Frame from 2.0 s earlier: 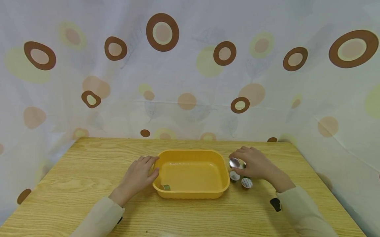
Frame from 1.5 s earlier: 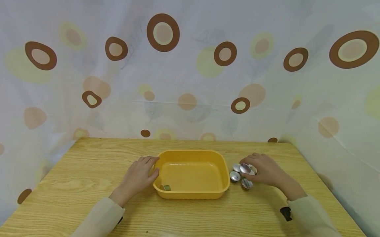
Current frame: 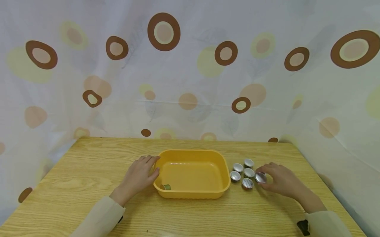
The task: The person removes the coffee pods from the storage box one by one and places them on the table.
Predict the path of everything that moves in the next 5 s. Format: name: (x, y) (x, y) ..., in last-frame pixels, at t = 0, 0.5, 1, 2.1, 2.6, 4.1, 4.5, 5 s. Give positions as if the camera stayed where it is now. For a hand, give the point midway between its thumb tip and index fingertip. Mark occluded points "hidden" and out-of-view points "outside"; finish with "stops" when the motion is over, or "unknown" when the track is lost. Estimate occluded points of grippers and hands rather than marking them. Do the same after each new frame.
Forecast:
right hand: (259, 177) (259, 180) (259, 182) (259, 181) (259, 181) (237, 169) (228, 166) (216, 166)

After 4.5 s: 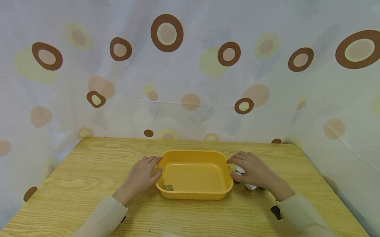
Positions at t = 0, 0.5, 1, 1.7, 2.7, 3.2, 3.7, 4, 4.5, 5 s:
right hand: (231, 167) (219, 167) (207, 171) (192, 177) (176, 182) (174, 184) stops

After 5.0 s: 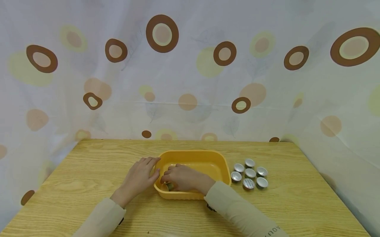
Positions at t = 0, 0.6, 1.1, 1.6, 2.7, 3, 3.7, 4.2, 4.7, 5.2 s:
green coffee pod with silver foil lid: (170, 186) (170, 186) (169, 185) (175, 181) (191, 171) (195, 169) (207, 164) (217, 162) (229, 164) (238, 169)
right hand: (172, 185) (172, 184) (173, 183) (178, 179) (192, 171) (197, 169) (208, 164) (218, 163) (229, 165) (237, 169)

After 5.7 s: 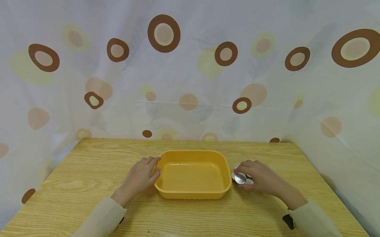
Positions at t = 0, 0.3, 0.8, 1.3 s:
green coffee pod with silver foil lid: (240, 178) (240, 182) (239, 187) (239, 190)
right hand: (239, 177) (239, 181) (238, 186) (239, 189)

